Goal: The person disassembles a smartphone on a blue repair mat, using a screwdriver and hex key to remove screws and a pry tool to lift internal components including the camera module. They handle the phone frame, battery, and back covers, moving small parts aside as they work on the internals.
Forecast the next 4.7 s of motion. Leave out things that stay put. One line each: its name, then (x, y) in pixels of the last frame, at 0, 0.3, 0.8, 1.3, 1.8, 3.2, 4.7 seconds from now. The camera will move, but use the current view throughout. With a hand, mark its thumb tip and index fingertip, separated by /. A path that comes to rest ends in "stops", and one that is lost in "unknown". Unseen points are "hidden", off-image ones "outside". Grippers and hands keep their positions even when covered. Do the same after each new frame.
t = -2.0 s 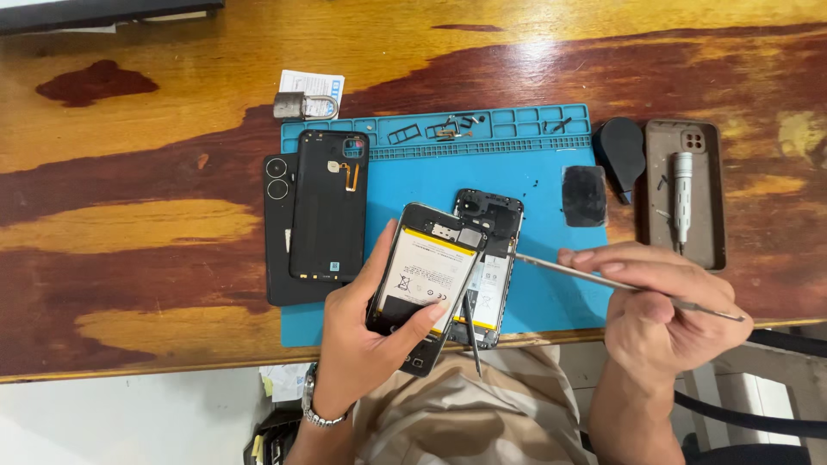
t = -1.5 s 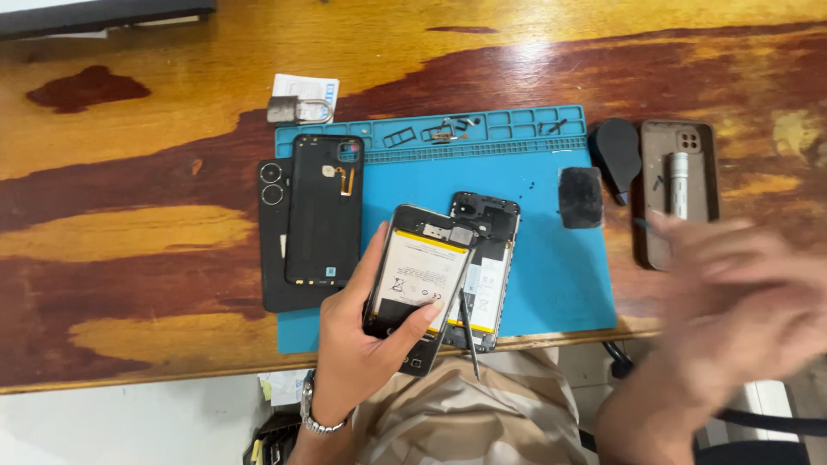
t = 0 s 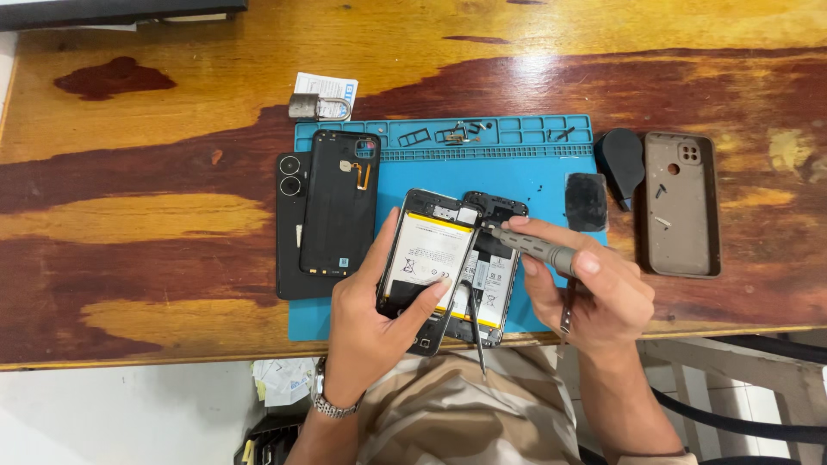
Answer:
silver precision screwdriver: (535, 247) (541, 251) (528, 248) (530, 246) (548, 238) (493, 261) (494, 264)
thin metal pry tool: (569, 304) (572, 306) (551, 308) (556, 303) hidden (520, 228) (527, 227)
small black and silver phone module: (455, 214) (456, 215) (457, 215) (455, 212) (457, 213) (460, 222) (467, 233)
left hand: (441, 284)/(398, 209) (441, 284)/(398, 208) (438, 284)/(398, 210) (438, 283)/(396, 210) (440, 282)/(397, 208) (445, 291)/(410, 217) (449, 301)/(422, 224)
right hand: (527, 257)/(585, 241) (533, 257)/(587, 243) (505, 252)/(569, 240) (513, 254)/(571, 240) (550, 242)/(609, 218) (474, 266)/(490, 243) (475, 272)/(489, 238)

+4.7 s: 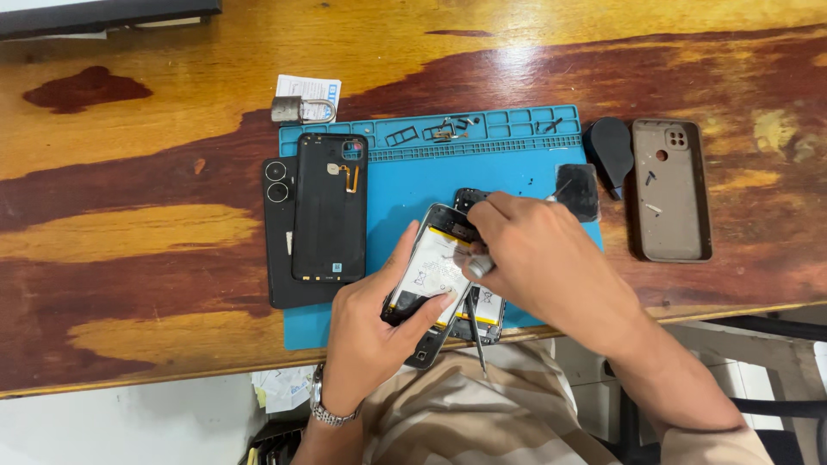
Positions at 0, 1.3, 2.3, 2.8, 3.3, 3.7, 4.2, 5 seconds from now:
opened phone with white yellow-edged battery: (430, 280) (434, 281) (432, 281) (428, 285) (423, 286) (433, 285) (432, 288) (418, 308)
silver precision screwdriver: (488, 260) (515, 261) (523, 248) (531, 255) (513, 276) (501, 305) (503, 305) (609, 242)
thin metal pry tool: (519, 221) hidden (539, 253) hidden hidden hidden hidden (629, 212)
small black and silver phone module: (460, 230) (462, 231) (451, 223) (448, 228) (448, 235) (445, 264) (451, 268) (525, 250)
left hand: (445, 299)/(414, 223) (444, 297)/(414, 227) (446, 287)/(416, 206) (440, 290)/(402, 210) (441, 288)/(398, 216) (447, 292)/(405, 221) (450, 292)/(406, 224) (425, 311)/(388, 233)
right hand: (470, 269)/(482, 233) (484, 255)/(483, 220) (492, 256)/(470, 204) (476, 256)/(468, 222) (458, 253)/(465, 225) (446, 287)/(463, 268) (451, 292)/(471, 270) (543, 259)/(539, 239)

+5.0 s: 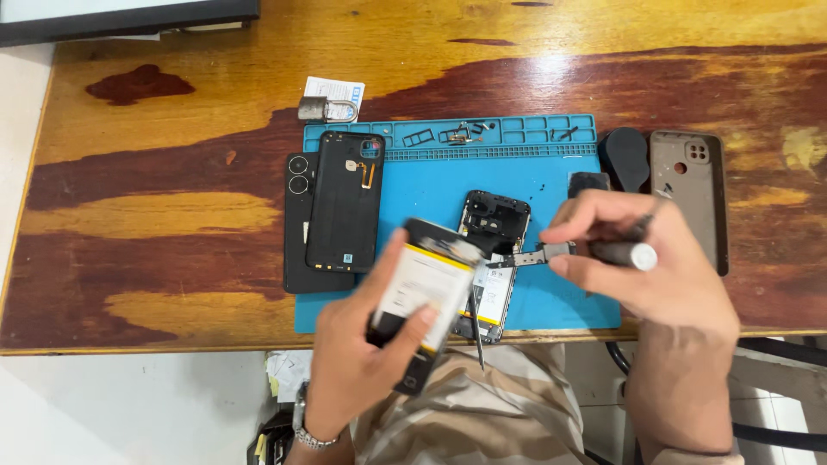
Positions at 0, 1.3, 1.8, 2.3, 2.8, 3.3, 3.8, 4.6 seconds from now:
opened phone with white yellow-edged battery: (423, 304) (255, 236) stops
silver precision screwdriver: (620, 253) (623, 281) (579, 323) (691, 276) (721, 313) (608, 259) (589, 291) (572, 256)
thin metal pry tool: (642, 223) hidden hidden hidden hidden hidden (630, 273) (622, 239)
small black and silver phone module: (535, 256) (553, 267) (497, 258) (609, 199) (675, 249) (582, 200) (562, 229) (549, 197)
left hand: (431, 309)/(399, 231) (503, 294)/(502, 251) (491, 279)/(478, 266) (486, 294)/(473, 254) (481, 295)/(465, 262) (503, 312)/(483, 260) (501, 304)/(476, 255) (505, 304)/(471, 235)
right hand: (553, 266)/(549, 246) (575, 271)/(554, 244) (513, 290)/(518, 249) (652, 227)/(645, 199) (697, 274)/(703, 264) (600, 225)/(602, 217) (573, 265)/(572, 242) (566, 242)/(560, 214)

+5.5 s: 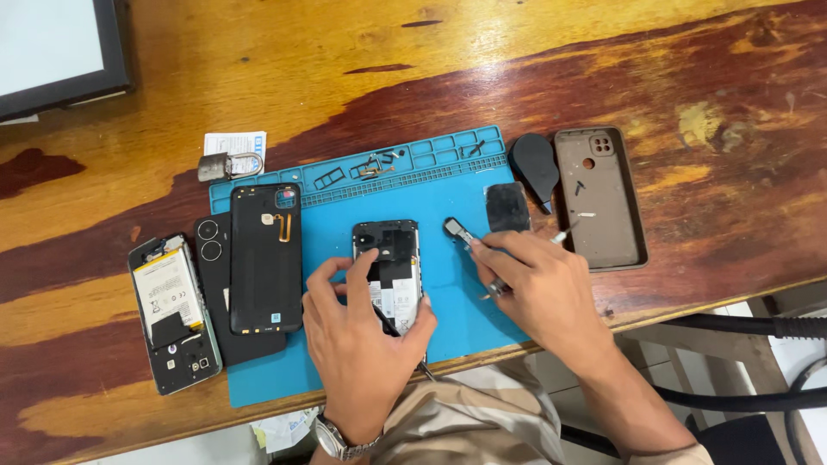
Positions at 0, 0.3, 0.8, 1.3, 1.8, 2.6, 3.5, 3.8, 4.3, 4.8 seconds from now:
silver precision screwdriver: (499, 287) (508, 303) (505, 276) (704, 272) (681, 279) (532, 278) (546, 169) (523, 149) (459, 199) (448, 222)
thin metal pry tool: (532, 256) (538, 273) (524, 254) hidden hidden hidden (523, 200) (511, 205) stops
small black and silver phone module: (460, 232) (464, 247) (453, 230) (620, 232) (603, 233) (625, 237) stops
thin bent phone frame strip: (398, 336) (396, 333) (403, 333) (397, 336) (415, 334) (479, 227) (466, 237) stops
left hand: (420, 303)/(373, 252) (420, 296)/(369, 250) (424, 292)/(375, 250) (423, 290)/(373, 254) (393, 294)/(350, 255) (437, 345)/(368, 290) (453, 312)/(390, 253) (465, 315)/(410, 253) (457, 305)/(387, 249) (446, 306)/(362, 250)
right hand: (498, 279)/(477, 251) (505, 293)/(483, 264) (487, 255)/(480, 239) (654, 238)/(655, 224) (626, 229)/(630, 219) (499, 264)/(517, 256) (504, 236)/(489, 171) (484, 221)/(474, 187) (448, 226)/(432, 211) (431, 242)/(434, 228)

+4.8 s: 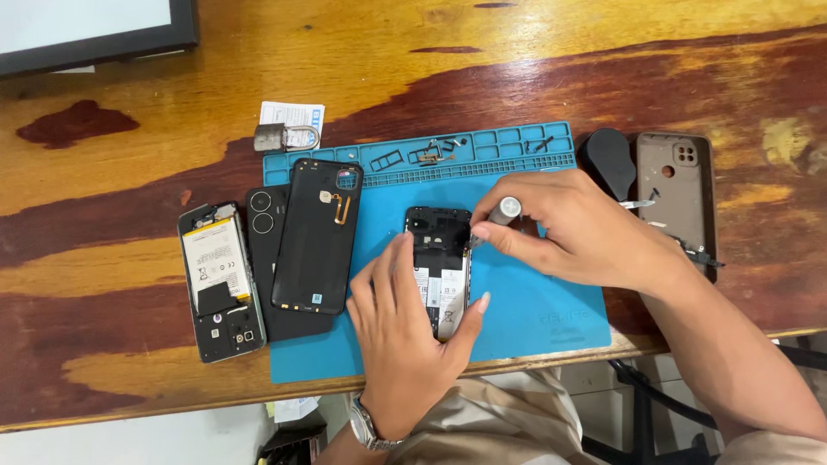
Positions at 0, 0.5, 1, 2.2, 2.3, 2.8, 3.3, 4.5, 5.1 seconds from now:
opened phone with black camera section: (435, 278) (435, 278) (435, 278) (435, 278) (435, 278) (431, 276) (461, 261) (394, 262) (391, 259)
silver precision screwdriver: (498, 218) (504, 214) (504, 214) (518, 201) (520, 201) (513, 195) (526, 167) (607, 100) (485, 201)
left hand: (484, 303)/(405, 237) (484, 304)/(410, 237) (484, 304)/(410, 237) (484, 301)/(420, 240) (485, 300)/(419, 239) (460, 316)/(395, 253) (440, 297)/(448, 256) (383, 285)/(363, 264) (380, 283)/(361, 260)
right hand: (480, 237)/(481, 222) (484, 230)/(488, 214) (485, 232)/(489, 216) (511, 220)/(536, 185) (521, 215)/(538, 182) (506, 215)/(492, 190) (504, 182)/(502, 161) (615, 118)/(621, 93) (474, 215)/(488, 194)

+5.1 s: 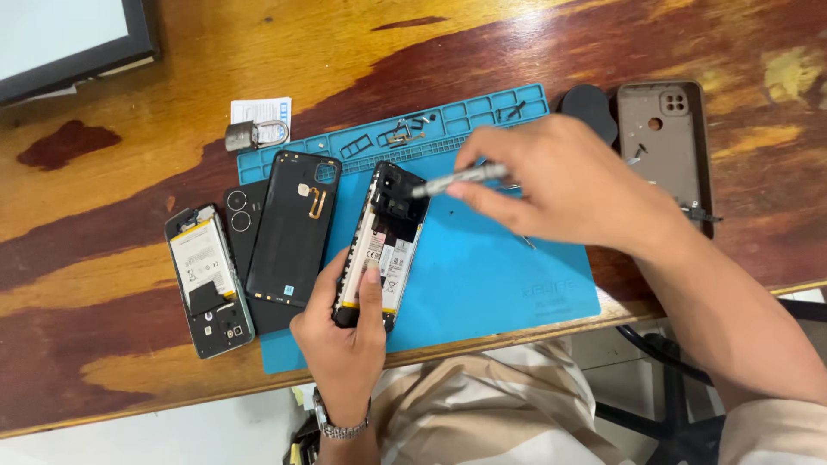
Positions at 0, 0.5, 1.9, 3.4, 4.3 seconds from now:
silver precision screwdriver: (465, 178) (466, 175) (450, 193) (490, 166) (483, 179)
right hand: (455, 193)/(470, 170) (454, 190)/(475, 169) (448, 207)/(470, 192) (493, 184)/(505, 163) (464, 189)/(504, 184)

